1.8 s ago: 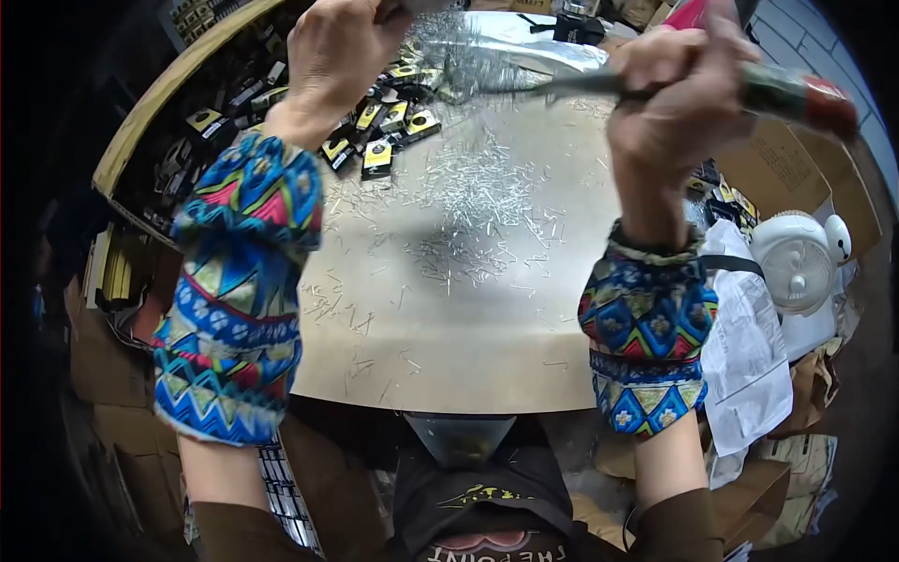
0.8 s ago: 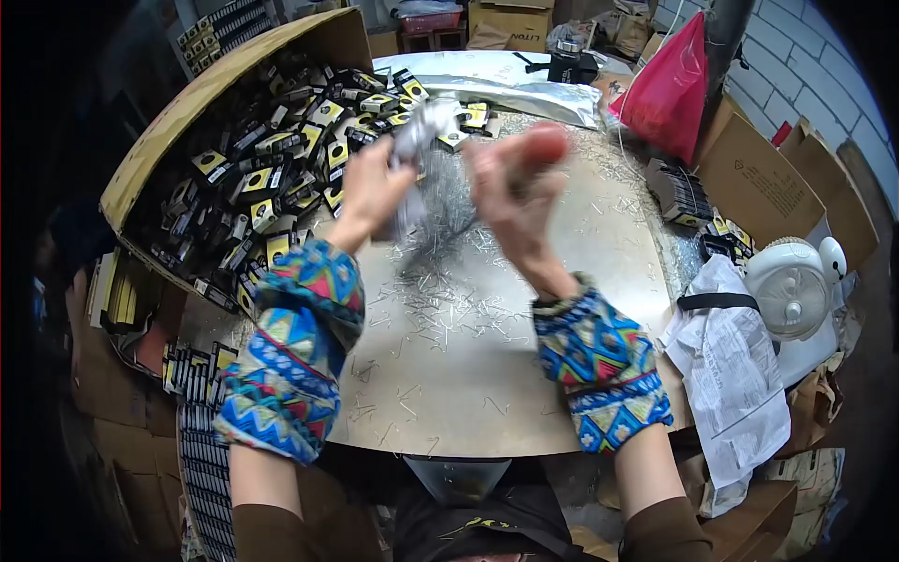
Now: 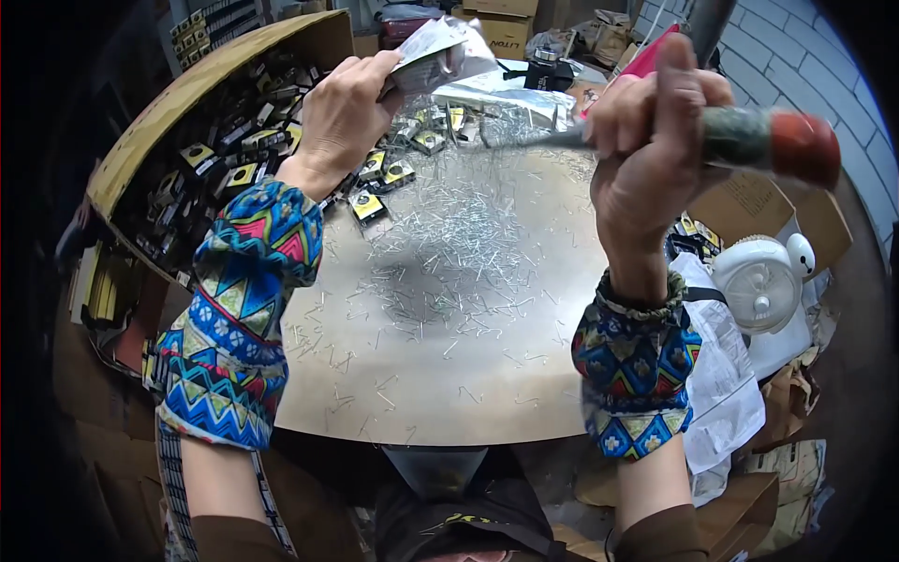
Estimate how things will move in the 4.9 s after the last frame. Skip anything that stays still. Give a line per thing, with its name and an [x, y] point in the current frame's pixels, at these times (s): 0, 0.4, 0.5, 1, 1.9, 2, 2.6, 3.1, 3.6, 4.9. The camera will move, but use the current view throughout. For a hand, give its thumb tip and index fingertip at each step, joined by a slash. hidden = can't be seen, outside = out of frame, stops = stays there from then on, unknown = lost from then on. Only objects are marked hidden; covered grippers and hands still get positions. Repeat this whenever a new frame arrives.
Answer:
hand rake with red-tipped handle: [646, 136] [615, 138] [568, 163] [586, 133] [510, 167] [602, 153] [527, 172] [645, 135] [606, 145] [568, 212]
folded white paper scoop: [438, 56] [459, 70] [457, 62] [448, 90] [428, 163] [482, 95] [447, 178] [485, 68] [482, 78] [463, 161]
left hand: [392, 89]/[393, 58] [411, 108]/[412, 73] [416, 100]/[414, 66] [418, 108]/[417, 81] [426, 169]/[423, 158] [452, 135]/[452, 126] [431, 180]/[427, 174] [455, 98]/[451, 84] [450, 113]/[457, 92] [406, 287]/[402, 258]
right hand: [652, 60]/[642, 90] [590, 75]/[597, 105] [515, 108]/[530, 131] [576, 64]/[585, 92] [523, 124]/[525, 138] [579, 108]/[580, 124] [499, 140]/[503, 151] [631, 71]/[630, 92] [600, 102]/[601, 120] [441, 266]/[439, 242]

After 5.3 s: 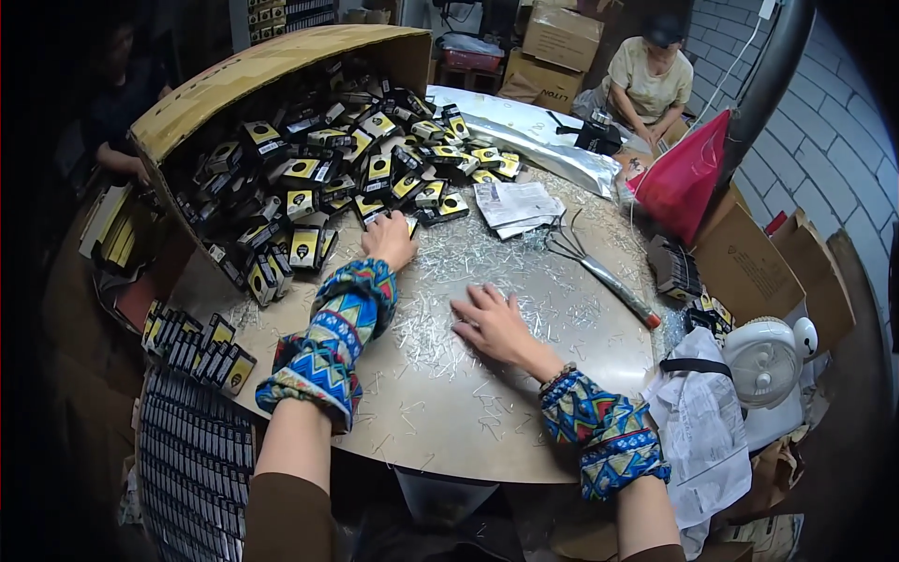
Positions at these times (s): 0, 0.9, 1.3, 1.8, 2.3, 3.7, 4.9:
small black and yellow box: [403, 225] [377, 266] [339, 457] [390, 519] [429, 531] [401, 538] [428, 523]
left hand: [413, 244]/[394, 225] [387, 294]/[373, 279] [330, 429]/[344, 430] [373, 504]/[384, 498] [428, 521]/[428, 513] [414, 550]/[395, 514] [454, 525]/[420, 492]
right hand: [456, 329]/[455, 305] [464, 384]/[466, 353] [456, 386]/[464, 361] [498, 387]/[495, 364] [488, 393]/[496, 359] [435, 553]/[423, 526] [442, 520]/[440, 498]

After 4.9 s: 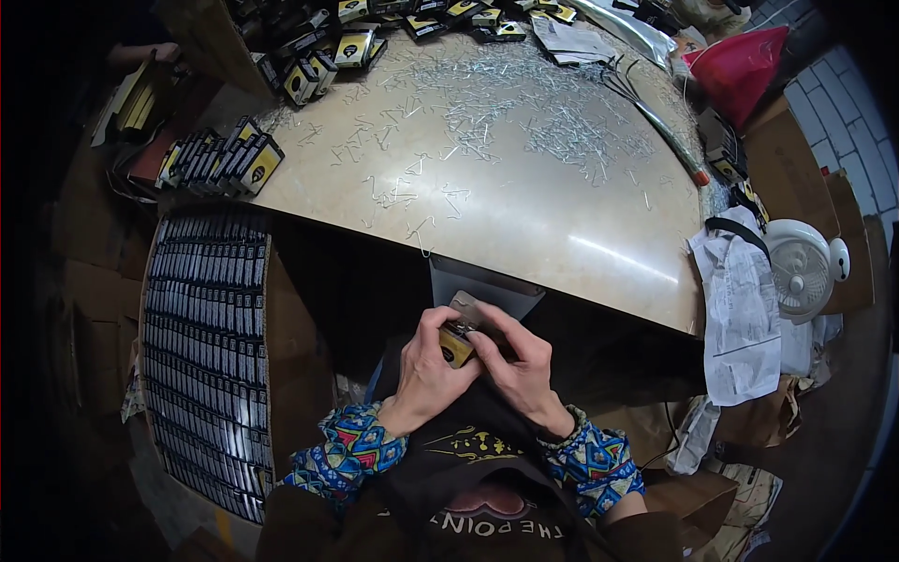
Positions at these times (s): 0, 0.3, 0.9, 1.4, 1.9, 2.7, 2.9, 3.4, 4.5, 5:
small black and yellow box: [455, 341] [453, 336] [454, 327] [451, 323] [513, 198] hidden hidden [280, 148] stops
small black and yellow box: [302, 83] [302, 83] [302, 83] [302, 83] [302, 83] [339, 84] [331, 124] [399, 291] [450, 378] [447, 373]
left hand: [482, 355]/[449, 303] [473, 344]/[443, 297] [474, 338]/[444, 291] [469, 338]/[444, 292] [523, 217]/[506, 181] [340, 95]/[300, 74] [331, 115]/[341, 108] [389, 268]/[397, 258] [459, 379]/[451, 359] [457, 383]/[436, 348]
right hand: [471, 341]/[473, 310] [469, 337]/[476, 302] [468, 336]/[466, 313] [465, 328]/[465, 310] [535, 224]/[539, 198] [551, 185]/[553, 161] [560, 199]/[562, 182] [529, 180]/[532, 153] [496, 305]/[478, 285] [440, 308]/[428, 268]

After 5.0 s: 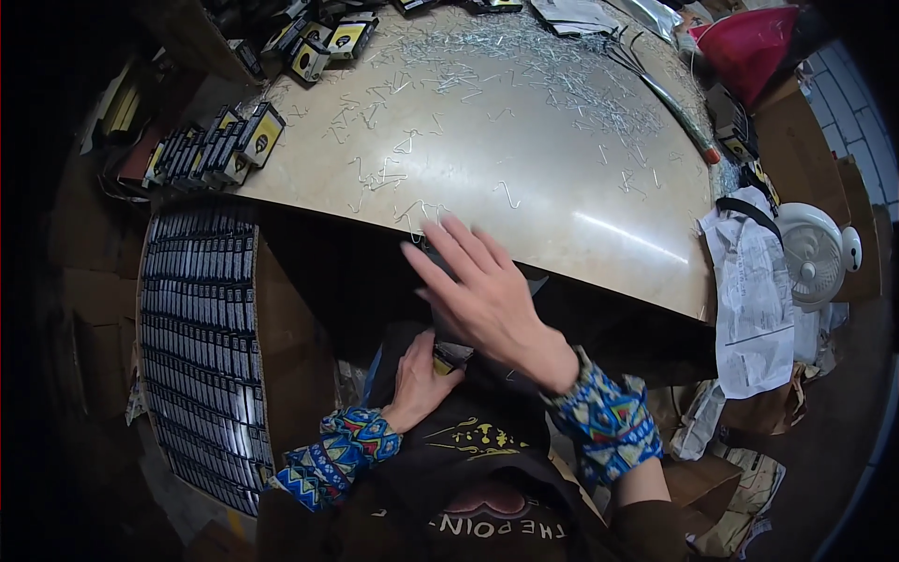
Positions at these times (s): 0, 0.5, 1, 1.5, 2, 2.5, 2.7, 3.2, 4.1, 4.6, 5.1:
small black and yellow box: [448, 360] [442, 353] [434, 343] [448, 322] [444, 308] [451, 313] [446, 307] [442, 301] [282, 149] stops
small black and yellow box: [308, 60] [308, 60] [308, 60] [308, 60] [308, 60] [308, 60] [308, 60] [308, 60] [313, 57] [301, 32] [352, 270]
left hand: [459, 369]/[437, 333] [464, 365]/[443, 326] [455, 361]/[413, 301] [468, 336]/[439, 281] [471, 326]/[426, 265] [472, 323]/[436, 270] [465, 317]/[434, 269] [459, 321]/[434, 271] [322, 51]/[299, 60] [317, 55]/[304, 60] [346, 243]/[360, 230]
right hand: [438, 294]/[423, 251] [465, 356]/[449, 335] [457, 361]/[447, 332] [453, 318]/[454, 303] [482, 313]/[479, 286] [464, 319]/[463, 286] [463, 314]/[458, 293] [459, 311]/[457, 294] [459, 96]/[463, 70] [573, 148]/[574, 125] [558, 160]/[560, 136]

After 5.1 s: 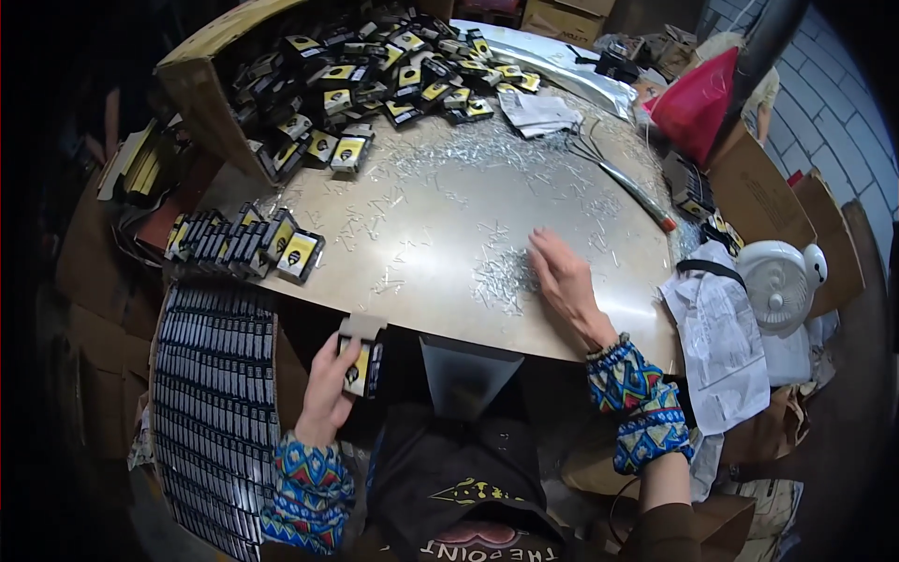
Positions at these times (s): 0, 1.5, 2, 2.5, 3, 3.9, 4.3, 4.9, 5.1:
small black and yellow box: [361, 360] [419, 437] [430, 403] [471, 362] [486, 331] [449, 355] stops
left hand: [354, 337]/[365, 327] [434, 450]/[412, 413] [458, 409]/[423, 366] [434, 347]/[394, 304] [322, 274]/[299, 251] [464, 375]/[438, 325] [458, 378]/[434, 327] [459, 377]/[427, 323] [467, 375]/[424, 315]
right hand: [526, 259]/[527, 236] [472, 413]/[457, 397] [452, 403]/[445, 385] [512, 341]/[511, 332] [524, 313]/[522, 308] [467, 351]/[465, 323] [478, 328]/[477, 316] [481, 334]/[475, 326] [479, 358]/[471, 337]

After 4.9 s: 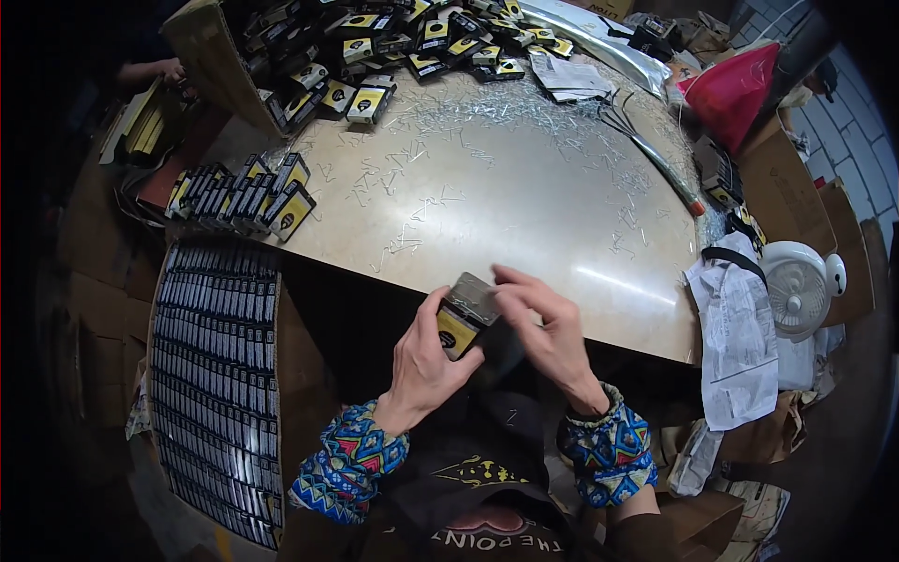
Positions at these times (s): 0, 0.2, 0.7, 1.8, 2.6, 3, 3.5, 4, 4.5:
small black and yellow box: [462, 320] [464, 320] [468, 326] [475, 333] [477, 337] [475, 328] [470, 332] [467, 343] [474, 335]
left hand: [473, 347]/[444, 287] [483, 346]/[441, 278] [477, 353]/[445, 286] [482, 364]/[465, 287] [490, 355]/[470, 307] [486, 354]/[461, 296] [485, 346]/[459, 299] [475, 355]/[458, 316] [486, 346]/[463, 297]
right hand: [503, 302]/[497, 293] [499, 329]/[493, 305] [508, 323]/[510, 306] [497, 321]/[492, 303] [489, 334]/[492, 317] [507, 323]/[505, 305] [489, 340]/[489, 317] [481, 344]/[482, 326] [502, 334]/[503, 319]

